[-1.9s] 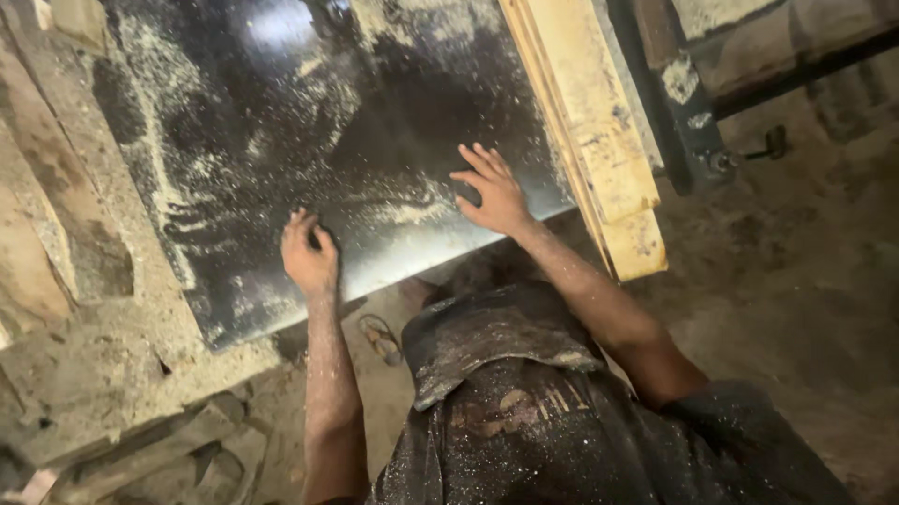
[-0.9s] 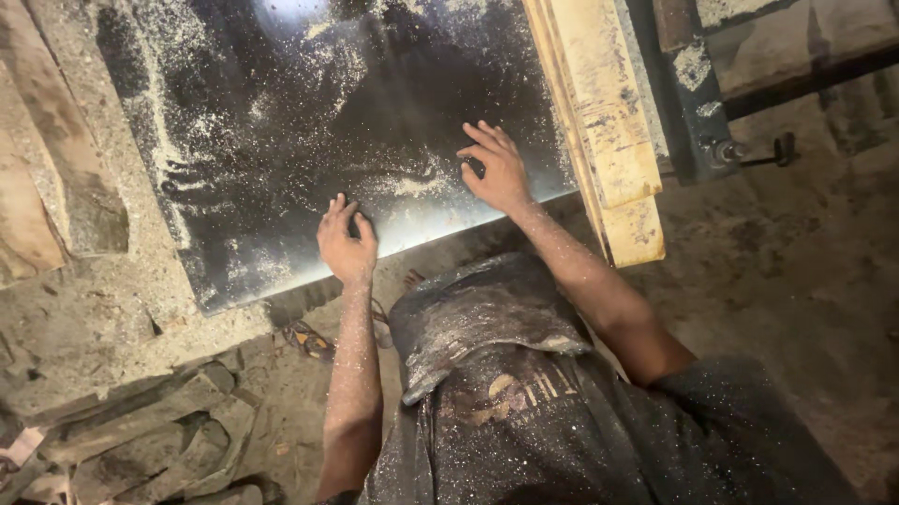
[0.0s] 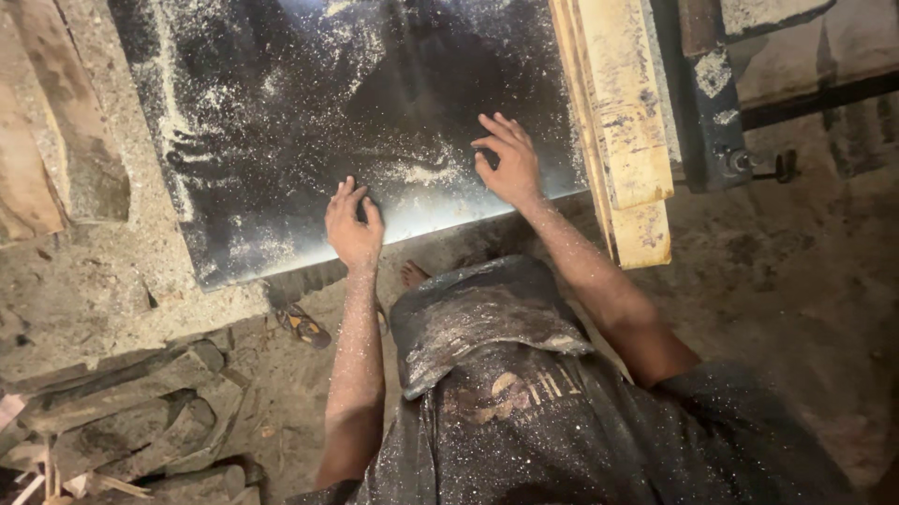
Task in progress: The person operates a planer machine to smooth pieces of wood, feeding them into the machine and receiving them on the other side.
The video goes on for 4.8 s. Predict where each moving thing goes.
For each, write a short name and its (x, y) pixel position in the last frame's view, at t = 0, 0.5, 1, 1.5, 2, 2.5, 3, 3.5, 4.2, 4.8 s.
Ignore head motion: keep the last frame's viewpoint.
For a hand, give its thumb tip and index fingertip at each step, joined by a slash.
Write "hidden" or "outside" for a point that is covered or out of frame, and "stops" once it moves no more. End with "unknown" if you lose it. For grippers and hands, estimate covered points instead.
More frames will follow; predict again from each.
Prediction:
left hand: (365, 201)/(363, 190) (367, 200)/(365, 189) (370, 195)/(368, 185) (343, 196)/(335, 180) (310, 173)/(297, 162) (324, 168)/(314, 157) (356, 172)/(335, 157) (361, 169)/(342, 154) (349, 79)/(330, 60) (352, 73)/(341, 57)
right hand: (479, 156)/(477, 148) (483, 156)/(479, 146) (485, 148)/(481, 139) (479, 146)/(473, 138) (478, 146)/(475, 124) (493, 145)/(491, 129) (493, 135)/(489, 120) (500, 136)/(495, 117) outside outside

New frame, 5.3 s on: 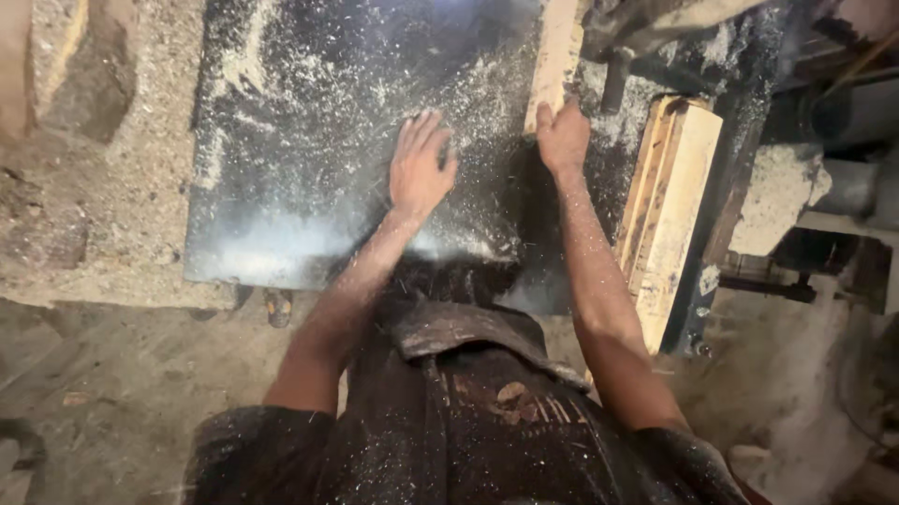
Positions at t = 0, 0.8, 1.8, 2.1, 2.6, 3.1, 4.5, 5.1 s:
pale plank with dark flecks: (556, 59) (531, 206) (654, 350) (651, 303) (668, 361) stops
left hand: (449, 152)/(447, 131) (538, 265)/(508, 240) (411, 300)/(411, 289) (400, 316)/(401, 302) (380, 308)/(378, 296) (392, 306)/(390, 299) (383, 297)/(374, 298) (405, 306)/(395, 294)
right hand: (544, 107)/(562, 101) (504, 280)/(534, 253) (599, 336)/(636, 318) (595, 308)/(644, 294) (617, 331)/(631, 320) (657, 343)/(667, 334) (528, 308)/(528, 303) (538, 321)/(545, 317)

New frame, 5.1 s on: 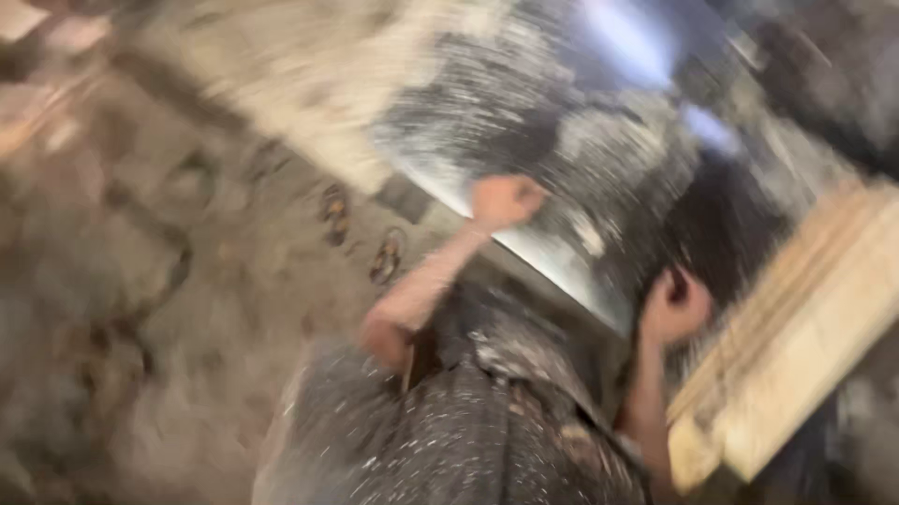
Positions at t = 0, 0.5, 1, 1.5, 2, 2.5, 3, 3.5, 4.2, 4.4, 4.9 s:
wood block with green bark edge: hidden hidden hidden hidden hidden hidden hidden (793, 36) (756, 30) (759, 29) (705, 73)
left hand: (542, 197)/(535, 189) (540, 155)/(539, 156) (529, 167)/(526, 167) (554, 171)/(540, 175) (569, 178)/(553, 180) (572, 168)/(555, 169) (605, 134)/(584, 137) (666, 109)/(644, 98) (725, 41)/(693, 1) (736, 64)/outside (687, 138)/(676, 52)
right hand: (670, 270)/(681, 269) (492, 260)/(497, 220) (653, 250)/(667, 238) (658, 237)/(675, 223) (663, 234)/(678, 222) (669, 235)/(692, 218) (675, 210)/(702, 188) (729, 146)/(742, 135) (741, 42)/(763, 20) (724, 55)/(766, 24) (647, 121)/(683, 106)

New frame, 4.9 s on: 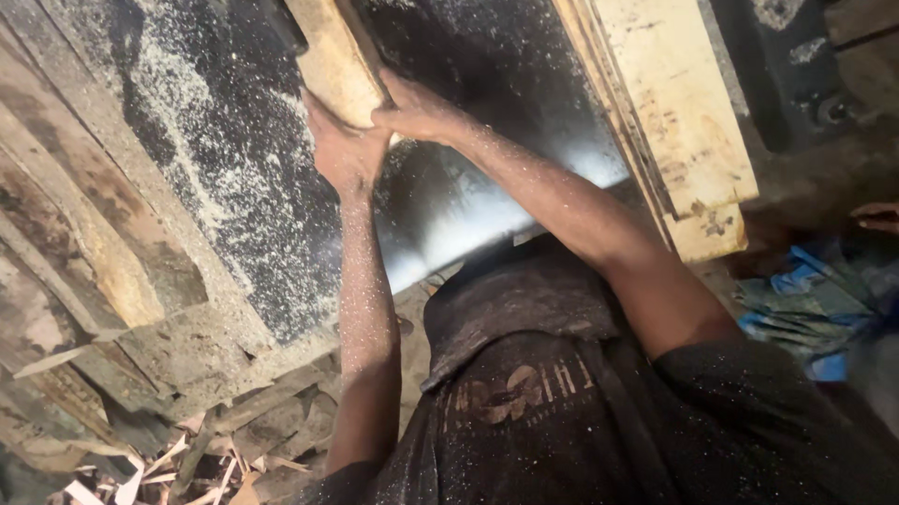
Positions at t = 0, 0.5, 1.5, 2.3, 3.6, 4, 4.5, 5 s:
pale sawn plank: hidden hidden (494, 91) hidden (682, 77) stops
wood block with green bark edge: (337, 59) (378, 177) (265, 123) hidden hidden (297, 18) (353, 31) (339, 53)
left hand: (390, 108)/(298, 91) (441, 243)/(352, 221) (331, 150)/(314, 151) outside (338, 226)/(336, 232) (359, 179)/(330, 180) (376, 28)/(304, 20) (388, 84)/(293, 64)
right hand: (374, 117)/(386, 61) (422, 244)/(423, 190) (524, 230)/(526, 223) (432, 236)/(434, 222) (436, 178)/(434, 167) (422, 146)/(423, 141) (349, 28)/(342, 4) (367, 94)/(356, 65)

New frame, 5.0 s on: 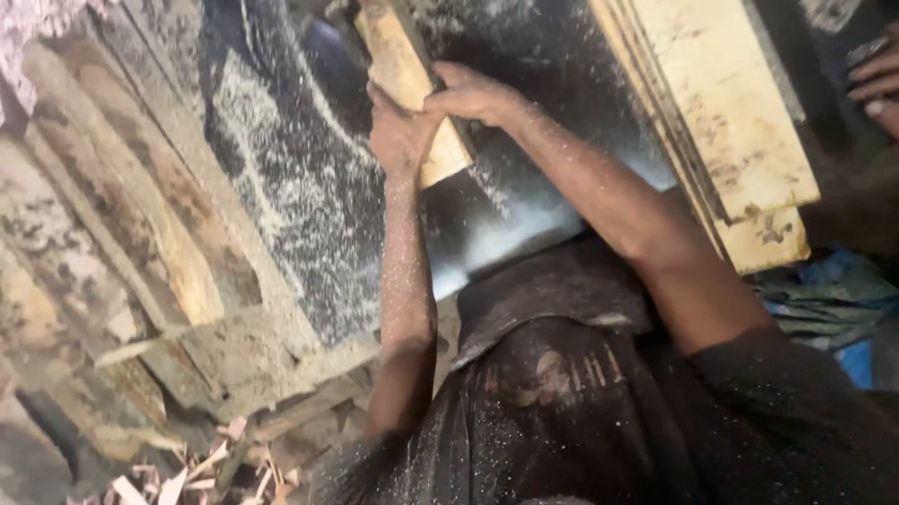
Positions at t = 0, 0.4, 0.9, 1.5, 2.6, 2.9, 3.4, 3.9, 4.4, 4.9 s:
pale plank with dark stains: hidden hidden (502, 197) (548, 186) (703, 110) stops
wood block with green bark edge: (407, 77) (417, 164) (411, 234) hidden hidden hidden (401, 28) (400, 48) (421, 173) (386, 201)
left hand: (448, 102)/(368, 88) (469, 211)/(393, 186) (501, 290)/(430, 255) (387, 171)/(348, 162) (405, 207)/(377, 191) (399, 196)/(368, 185) (426, 63)/(372, 61) (437, 81)/(380, 67) (470, 233)/(405, 200) (434, 214)/(371, 197)
right hand: (429, 112)/(419, 87) (454, 214)/(459, 168) (569, 248)/(577, 226) (559, 266)/(580, 202) (589, 165)/(603, 114) (479, 170)/(472, 144) (410, 32)/(404, 28) (419, 94)/(417, 71) (453, 242)/(459, 193) (547, 255)/(569, 200)

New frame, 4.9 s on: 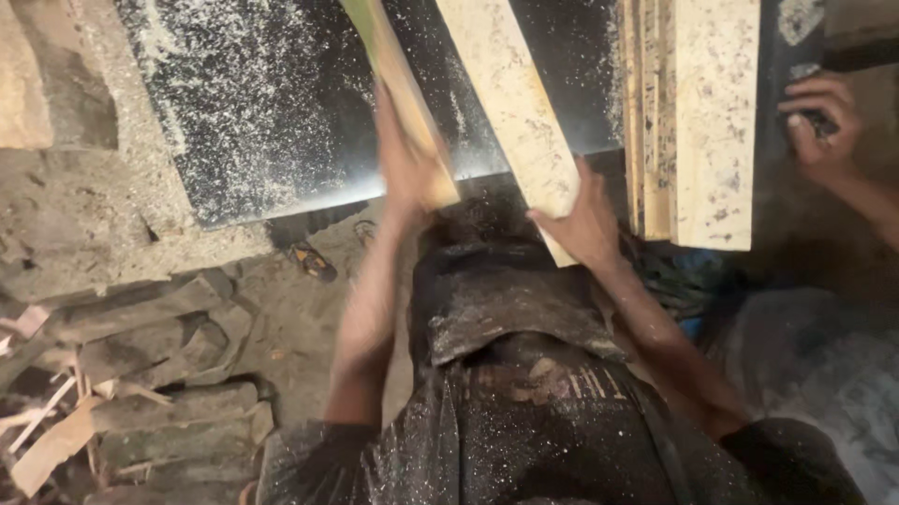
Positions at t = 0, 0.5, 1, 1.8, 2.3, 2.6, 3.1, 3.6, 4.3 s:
pale speckled plank: (513, 112) (640, 91) (743, 45) outside stops
wood block with green bark edge: (400, 91) hidden hidden hidden outside outside (497, 13) (459, 190) (420, 176)
pale wavy-edged plank: hidden hidden hidden hidden hidden hidden hidden (514, 175) (515, 109)
left hand: (444, 129)/(380, 81) (403, 87)/(359, 53) (398, 100)/(371, 70) (411, 71)/(378, 45) (417, 71)/(391, 46) (417, 69)/(393, 45) (521, 10)/outside (468, 233)/(453, 205) (456, 236)/(456, 231)
right hand: (542, 211)/(583, 162) (600, 188)/(657, 122) (684, 153)/(746, 77) (500, 71)/(517, 22) outside outside (474, 77)/(514, 46) (547, 238)/(544, 226) (556, 118)/(573, 110)

